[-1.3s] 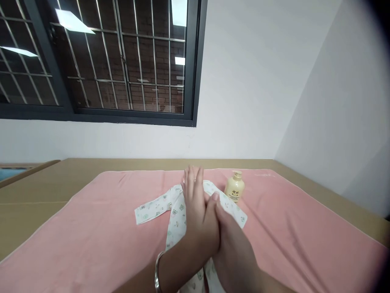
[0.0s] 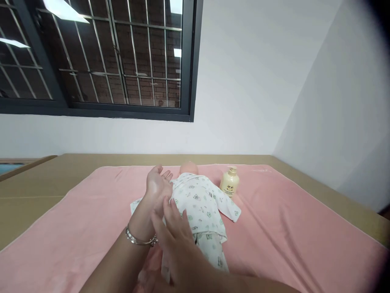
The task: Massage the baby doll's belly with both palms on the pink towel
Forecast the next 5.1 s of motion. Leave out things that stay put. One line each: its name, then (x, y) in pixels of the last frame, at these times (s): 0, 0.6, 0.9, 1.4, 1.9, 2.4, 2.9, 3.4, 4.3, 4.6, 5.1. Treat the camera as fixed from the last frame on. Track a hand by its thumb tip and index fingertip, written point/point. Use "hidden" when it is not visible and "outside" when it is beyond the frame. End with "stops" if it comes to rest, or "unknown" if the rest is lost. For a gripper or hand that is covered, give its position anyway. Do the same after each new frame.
left hand: (162, 165)/(165, 165) (186, 184)/(188, 179) (184, 182)/(187, 179) (182, 185)/(180, 174) (185, 187)/(186, 178) (186, 187)/(185, 180) (186, 187)/(189, 183) (185, 188)/(186, 179) (189, 194)/(190, 185) (187, 187)/(186, 178) (187, 188)/(188, 182)
right hand: (144, 267)/(151, 209) (192, 188)/(195, 178) (187, 190)/(178, 186) (187, 196)/(181, 187) (191, 193)/(193, 184) (191, 188)/(193, 180) (192, 186)/(192, 177) (191, 189)/(192, 184) (193, 186)/(193, 175) (192, 189)/(193, 180) (192, 186)/(194, 177)

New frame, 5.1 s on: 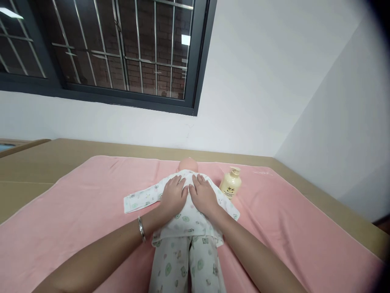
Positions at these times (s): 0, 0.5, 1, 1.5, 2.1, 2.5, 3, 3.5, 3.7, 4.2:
left hand: (185, 186)/(187, 180) (186, 183)/(185, 175) (185, 183)/(185, 174) (179, 182)/(182, 175) (179, 182)/(182, 175) (181, 182)/(185, 177) (182, 181)/(183, 175) (212, 157)/(221, 159) (215, 157)/(227, 158) (209, 172)/(215, 175)
right hand: (191, 185)/(193, 175) (191, 187)/(196, 178) (190, 186)/(191, 177) (186, 189)/(184, 178) (187, 190)/(186, 174) (183, 192)/(182, 180) (212, 184)/(211, 167) (226, 160)/(233, 150) (222, 164)/(227, 158) (219, 167)/(220, 158)

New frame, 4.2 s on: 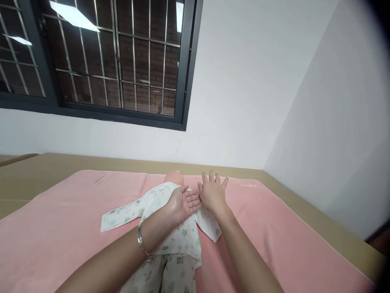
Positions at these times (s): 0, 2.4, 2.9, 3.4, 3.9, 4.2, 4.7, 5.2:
left hand: (190, 187)/(198, 190) (161, 237)/(185, 213) (144, 195)/(162, 185) (168, 199)/(173, 192) (163, 192)/(169, 188) (165, 197)/(169, 190) (167, 198)/(172, 190) (169, 198)/(168, 190)

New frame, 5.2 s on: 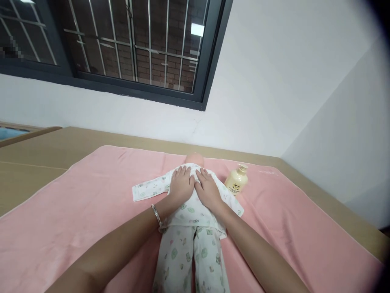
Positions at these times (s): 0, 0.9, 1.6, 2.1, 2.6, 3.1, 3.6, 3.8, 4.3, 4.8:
left hand: (191, 176)/(190, 168) (190, 175)/(189, 167) (190, 177)/(192, 172) (190, 176)/(189, 168) (189, 176)/(188, 169) (188, 176)/(187, 168) (189, 178)/(191, 177) (188, 178)/(189, 171) stops
right hand: (197, 180)/(196, 170) (196, 180)/(196, 172) (198, 178)/(198, 169) (196, 180)/(196, 172) (198, 179)/(195, 171) (195, 186)/(195, 176) (197, 179)/(195, 171) (197, 185)/(194, 184) (196, 181)/(195, 172) (197, 181)/(196, 171)

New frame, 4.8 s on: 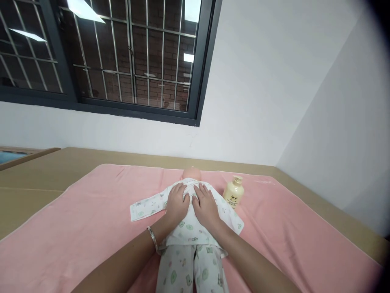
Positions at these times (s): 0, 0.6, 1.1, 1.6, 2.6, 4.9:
baby doll in white patterned pajamas: (192, 225) (192, 225) (192, 225) (192, 225) (193, 225) (195, 216)

